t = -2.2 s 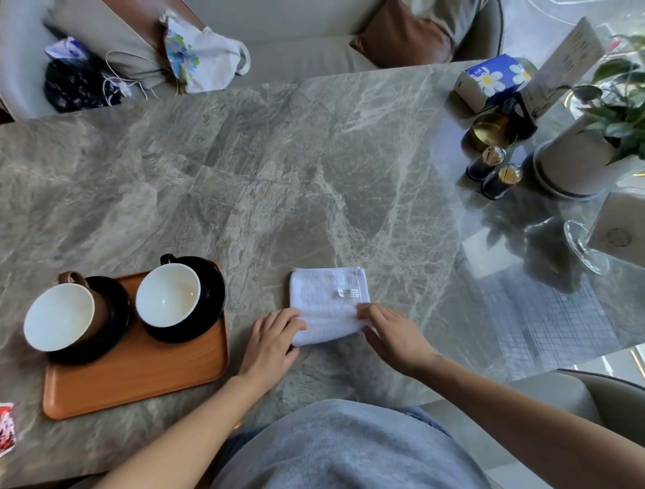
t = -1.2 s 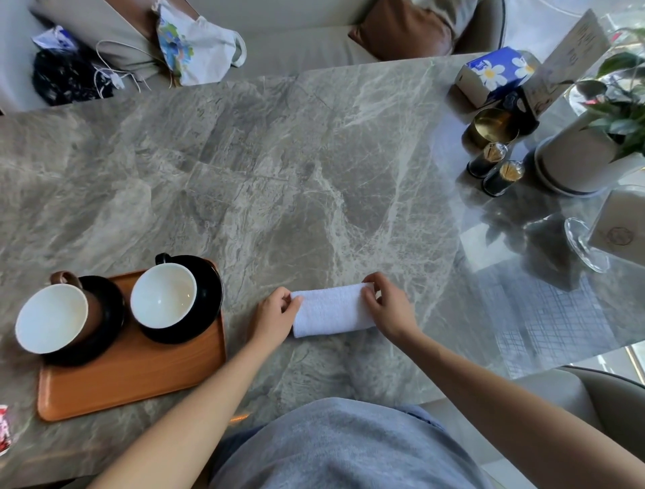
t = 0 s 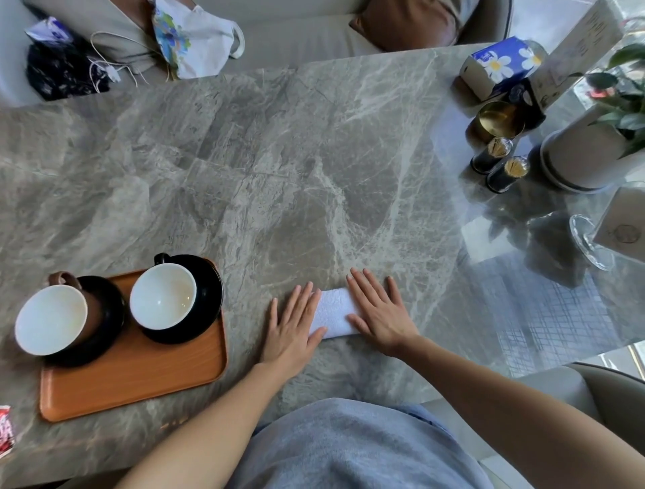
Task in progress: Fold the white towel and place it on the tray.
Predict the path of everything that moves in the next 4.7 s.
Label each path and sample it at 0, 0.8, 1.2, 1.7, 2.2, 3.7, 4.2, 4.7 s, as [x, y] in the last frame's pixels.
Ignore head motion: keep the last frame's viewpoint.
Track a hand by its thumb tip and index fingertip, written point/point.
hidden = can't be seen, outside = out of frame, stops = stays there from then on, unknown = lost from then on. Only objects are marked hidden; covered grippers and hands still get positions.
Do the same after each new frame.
white towel: [336, 313] [332, 319] [338, 319] [338, 320] [331, 330] [116, 388] [106, 387] [111, 386]
left hand: [322, 327]/[312, 296] [299, 318]/[301, 321] [320, 296]/[324, 300] [323, 294]/[325, 292] [300, 295]/[309, 291] [141, 364]/[139, 360] [147, 394]/[164, 358] [158, 401]/[163, 354]
right hand: [349, 312]/[352, 275] [344, 318]/[332, 290] [345, 320]/[333, 290] [345, 316]/[344, 284] [354, 295]/[347, 288] [195, 349]/[197, 339] [182, 378]/[183, 351] [177, 376]/[178, 343]

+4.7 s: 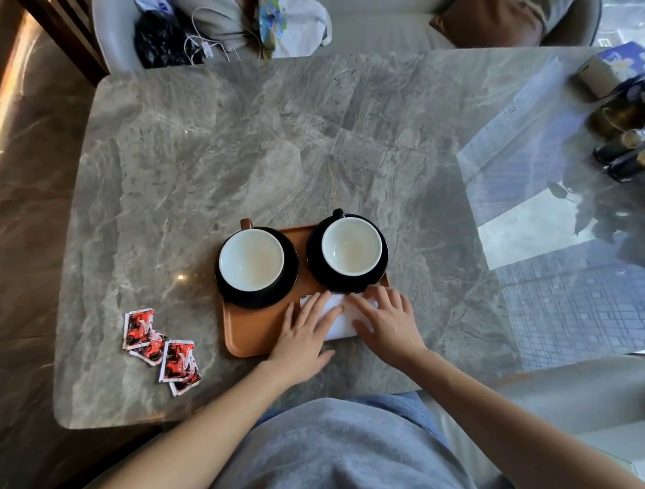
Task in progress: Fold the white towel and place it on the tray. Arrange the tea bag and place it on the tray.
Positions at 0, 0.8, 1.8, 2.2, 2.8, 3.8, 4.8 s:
white towel: [343, 316] [350, 315] [343, 317] [342, 323] [300, 340] stops
red tea bag packet: [185, 382] [185, 382] [185, 382] [185, 382] hidden [182, 375] [177, 392]
red tea bag packet: [177, 360] [177, 360] [177, 360] [177, 360] hidden [190, 350] [185, 367]
left hand: [333, 345]/[338, 302] [329, 332]/[332, 302] [331, 357]/[334, 303] [319, 355]/[323, 307] [214, 377]/[180, 341] [187, 374]/[176, 364] [154, 362]/[178, 357]
right hand: [356, 322]/[351, 293] [366, 324]/[361, 299] [356, 345]/[357, 303] [342, 339]/[332, 311] [243, 364]/[214, 334] [194, 342]/[190, 342] [178, 353]/[168, 349]

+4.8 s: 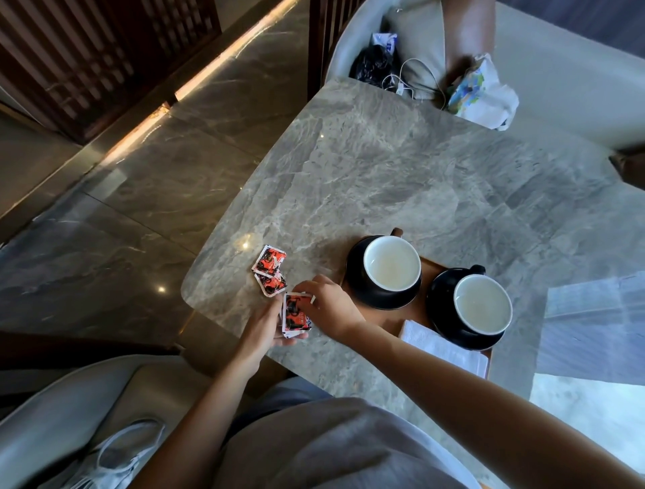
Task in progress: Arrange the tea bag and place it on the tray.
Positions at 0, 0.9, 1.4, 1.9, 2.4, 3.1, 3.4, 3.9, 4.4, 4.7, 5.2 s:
red tea bag packet: [296, 313] [276, 330] [252, 322] [253, 323] [265, 320] hidden hidden hidden hidden hidden hidden
red tea bag packet: [269, 261] [269, 261] [270, 260] [281, 258] [269, 310] [252, 319] [250, 317] [278, 317] hidden hidden hidden
red tea bag packet: [271, 282] [271, 282] [271, 282] [271, 282] [271, 282] [273, 280] [284, 282] [280, 302] [305, 313] [324, 328] [342, 332]
left hand: [282, 293]/[298, 301] [278, 319]/[283, 319] [257, 316]/[266, 308] [244, 308]/[264, 307] [263, 302]/[279, 300] [253, 320]/[262, 304] [248, 306]/[263, 302] [285, 309]/[292, 299] [312, 317]/[319, 310] [330, 317]/[344, 316] [339, 318]/[360, 316]
right hand: [301, 298]/[292, 290] [275, 346]/[261, 303] [268, 262]/[274, 240] [292, 254]/[285, 250] [272, 296]/[264, 289] [276, 288]/[269, 263] [288, 277]/[285, 273] [281, 301]/[284, 298] [301, 342]/[297, 279] [312, 340]/[308, 283] [327, 358]/[325, 282]

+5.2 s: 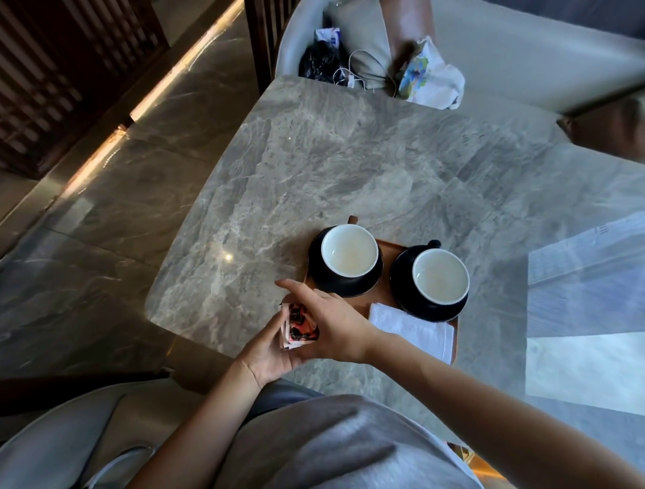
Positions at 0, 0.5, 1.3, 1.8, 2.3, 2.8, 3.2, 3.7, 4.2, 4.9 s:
red tea bag packet: [301, 324] [307, 324] [321, 311] [323, 305] [322, 314] stops
left hand: [294, 310]/[320, 306] [298, 309]/[330, 308] [317, 307]/[324, 301] [314, 304]/[318, 299] [312, 306]/[317, 294] [314, 303]/[320, 295] [318, 310]/[331, 296] [316, 307]/[328, 302] [318, 309]/[327, 302] [322, 308]/[332, 298]
right hand: [290, 351]/[279, 278] [295, 349]/[284, 273] [319, 342]/[312, 272] [331, 305]/[330, 299] [329, 314]/[325, 304] [331, 319]/[326, 298] [330, 328]/[339, 308] [339, 323]/[336, 314] [334, 314]/[331, 303] [336, 322]/[335, 306]

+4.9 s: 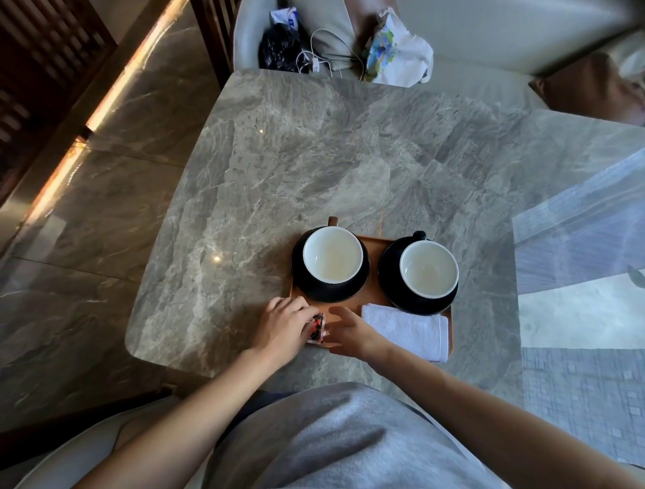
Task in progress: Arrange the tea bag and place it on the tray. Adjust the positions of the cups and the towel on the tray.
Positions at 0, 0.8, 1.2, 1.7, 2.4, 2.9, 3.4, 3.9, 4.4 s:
left hand: [312, 318]/[321, 305] [310, 257]/[311, 249] [311, 257]/[304, 247] [395, 257]/[388, 242] [402, 267]/[402, 250] [405, 266]/[401, 251] [405, 276]/[388, 254] [384, 328]/[387, 302] [378, 325]/[384, 301]
right hand: [328, 331]/[325, 313] [356, 264]/[351, 250] [352, 261]/[351, 248] [450, 258]/[447, 241] [443, 278]/[440, 258] [444, 276]/[439, 255] [453, 273]/[454, 264] [436, 332]/[442, 321] [436, 329]/[438, 317]

